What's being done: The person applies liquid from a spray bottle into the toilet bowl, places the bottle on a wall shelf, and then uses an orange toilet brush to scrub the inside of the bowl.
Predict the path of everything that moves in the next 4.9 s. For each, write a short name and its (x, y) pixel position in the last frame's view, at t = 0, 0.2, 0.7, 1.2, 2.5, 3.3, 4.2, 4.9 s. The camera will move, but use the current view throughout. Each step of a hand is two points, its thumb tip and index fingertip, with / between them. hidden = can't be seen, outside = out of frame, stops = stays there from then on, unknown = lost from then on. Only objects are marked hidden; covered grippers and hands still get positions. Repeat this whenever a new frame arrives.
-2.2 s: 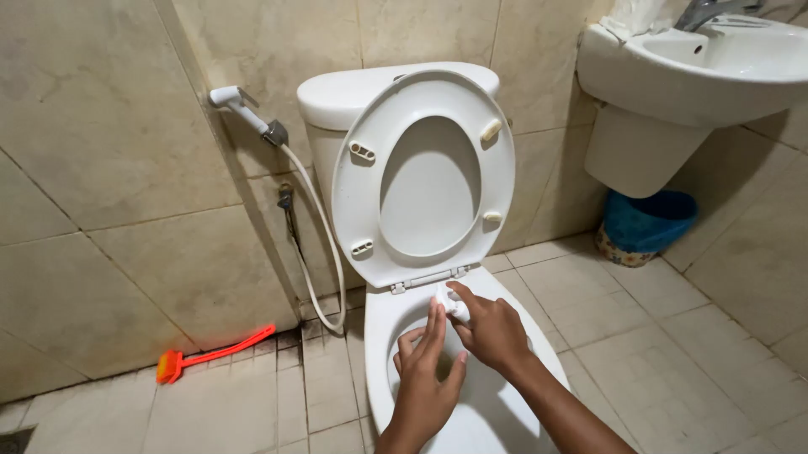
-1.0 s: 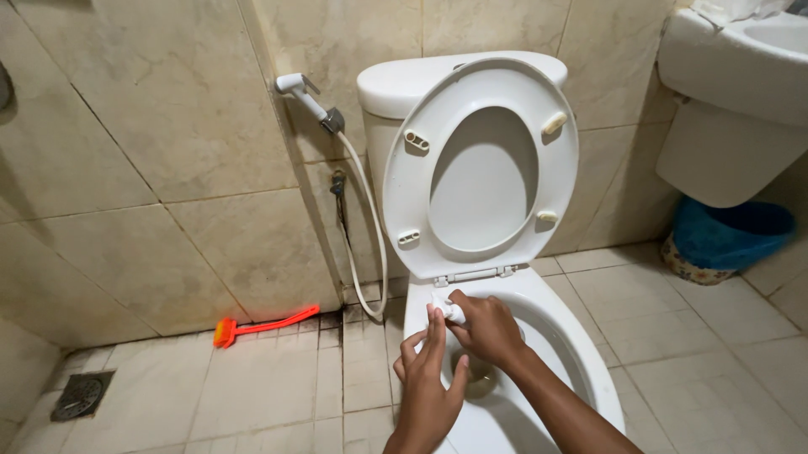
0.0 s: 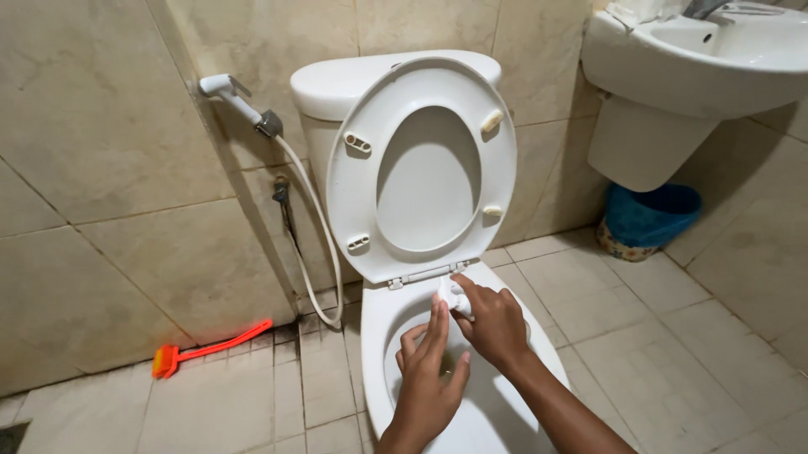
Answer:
clear spray bottle with white nozzle: (465, 305) (470, 303) (465, 304) (472, 314) (498, 346) (470, 360) (467, 364) (472, 371)
left hand: (469, 362)/(440, 303) (473, 364)/(447, 302) (468, 359)/(440, 301) (475, 364)/(445, 307) (492, 380)/(471, 325) (460, 354)/(443, 323) (452, 352)/(439, 330) (456, 361)/(443, 339)
right hand: (454, 311)/(455, 278) (460, 304)/(458, 270) (456, 306)/(456, 276) (468, 316)/(473, 302) (483, 351)/(494, 327) (466, 378)/(463, 324) (460, 376)/(461, 335) (462, 388)/(459, 336)

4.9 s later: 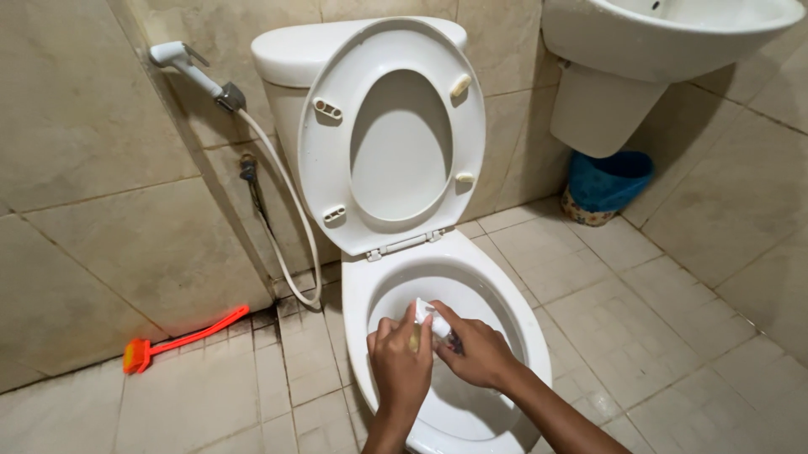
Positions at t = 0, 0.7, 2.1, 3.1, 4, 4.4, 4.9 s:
clear spray bottle with white nozzle: (446, 332) (446, 321) (440, 348) (450, 353) (443, 348) (445, 332) (450, 324)
left hand: (430, 324)/(416, 304) (431, 319)/(415, 300) (440, 379)/(401, 337) (450, 390)/(414, 343) (448, 387)/(410, 338) (443, 369)/(414, 319) (445, 355)/(420, 302)
right hand: (438, 349)/(432, 301) (436, 332)/(429, 295) (427, 361)/(415, 333) (437, 368)/(421, 332) (433, 358)/(429, 342) (433, 347)/(421, 308) (441, 339)/(433, 306)

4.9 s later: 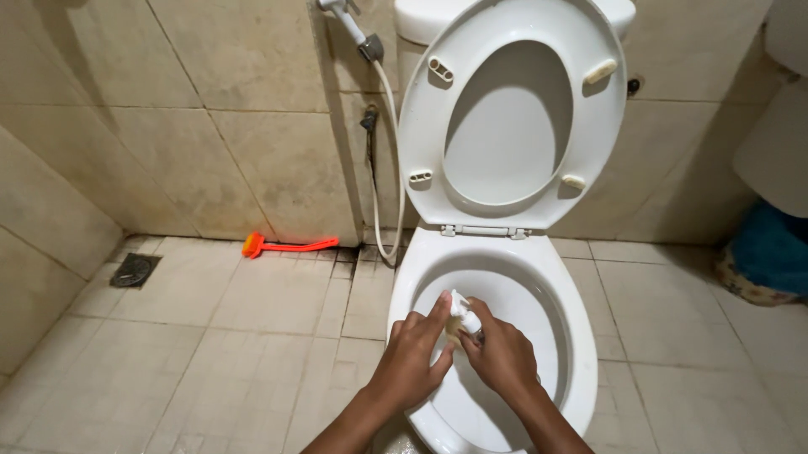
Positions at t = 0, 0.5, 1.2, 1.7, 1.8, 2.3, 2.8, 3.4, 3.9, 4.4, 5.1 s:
clear spray bottle with white nozzle: (472, 325) (482, 327) (509, 350) (540, 375) (543, 380) (575, 427) (581, 444) (573, 443) outside outside outside
left hand: (451, 351)/(446, 290) (461, 349)/(455, 293) (484, 366)/(481, 310) (520, 388)/(516, 331) (524, 390)/(518, 331) (543, 443)/(545, 379) outside/(546, 395) outside/(542, 392) outside/(541, 405) outside/(545, 414) outside/(543, 415)
right hand: (460, 337)/(467, 302) (470, 335)/(482, 306) (494, 359)/(508, 326) (526, 381)/(538, 364) (526, 386)/(538, 354) (561, 430)/(571, 416) outside/(577, 435) outside/(571, 430) outside/(572, 420) outside/(582, 423) outside/(584, 412)

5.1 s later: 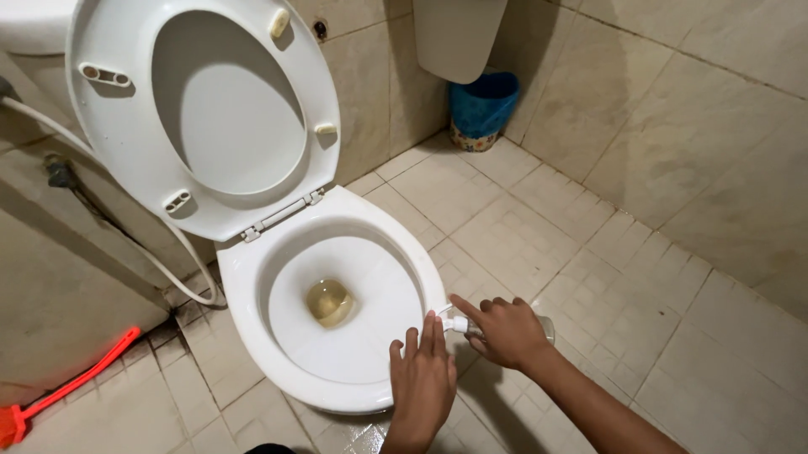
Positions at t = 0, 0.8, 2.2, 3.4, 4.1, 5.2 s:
clear spray bottle with white nozzle: (477, 327) (472, 322) (465, 298) (398, 374) (383, 397) (398, 408)
left hand: (451, 360)/(433, 319) (452, 356)/(435, 317) (457, 336)/(432, 299) (403, 411)/(360, 368) (390, 433)/(353, 384) (398, 428)/(367, 384)
right hand: (474, 340)/(455, 294) (477, 331)/(464, 310) (473, 307)/(443, 270) (399, 400)/(366, 349) (374, 417)/(346, 365) (386, 429)/(353, 370)

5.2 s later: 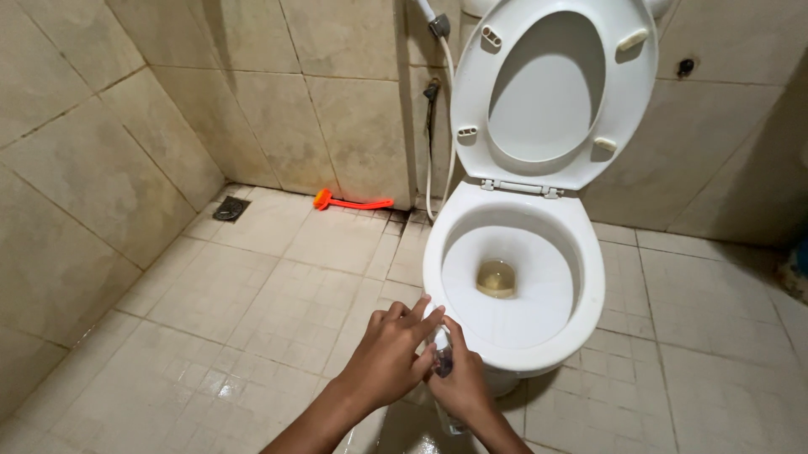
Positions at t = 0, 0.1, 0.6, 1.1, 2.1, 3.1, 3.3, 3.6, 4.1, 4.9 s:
clear spray bottle with white nozzle: (442, 354) (446, 356) (442, 366) (440, 376) (439, 374) (442, 362) (442, 363) (434, 359) (416, 363) (421, 347)
left hand: (429, 353)/(439, 311) (433, 353)/(442, 313) (428, 353)/(434, 333) (418, 379)/(428, 348) (417, 383)/(426, 337) (423, 358)/(432, 318) (419, 365)/(429, 321) (414, 372)/(419, 321) (399, 384)/(401, 330) (402, 356)/(410, 309)
right hand: (425, 363)/(442, 311) (428, 364)/(444, 313) (425, 375)/(440, 334) (425, 383)/(435, 352) (422, 380)/(433, 349) (426, 366)/(437, 351) (425, 370)/(435, 346) (419, 368)/(435, 319) (402, 373)/(416, 330) (410, 356)/(424, 305)

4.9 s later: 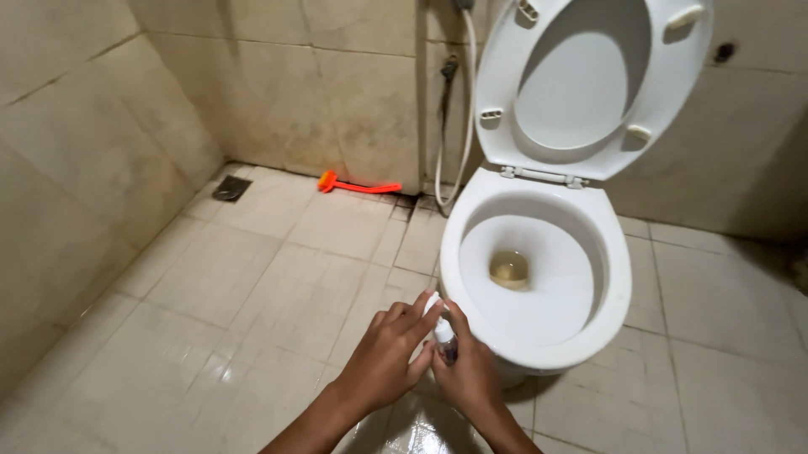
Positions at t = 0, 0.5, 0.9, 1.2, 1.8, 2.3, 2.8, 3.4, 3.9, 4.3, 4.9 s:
clear spray bottle with white nozzle: (447, 340) (440, 330) (464, 350) (501, 399) (548, 419) (550, 415) (547, 410) (531, 396) (544, 402) (548, 402) (550, 406)
left hand: (428, 350)/(438, 302) (416, 323)/(436, 289) (443, 336)/(459, 299) (475, 382)/(491, 346) (525, 399)/(545, 361) (528, 394)/(546, 359) (521, 388)/(540, 356) (508, 380)/(524, 344) (515, 391)/(534, 350) (517, 398)/(535, 346) (521, 401)/(535, 349)
right hand: (433, 348)/(448, 296) (423, 334)/(439, 307) (444, 363)/(471, 321) (484, 411)/(496, 381) (524, 428)/(552, 382) (529, 417)/(548, 404) (523, 416)/(550, 370) (516, 403)/(530, 374) (527, 411)/(549, 365) (538, 409)/(550, 395) (533, 416)/(551, 368)

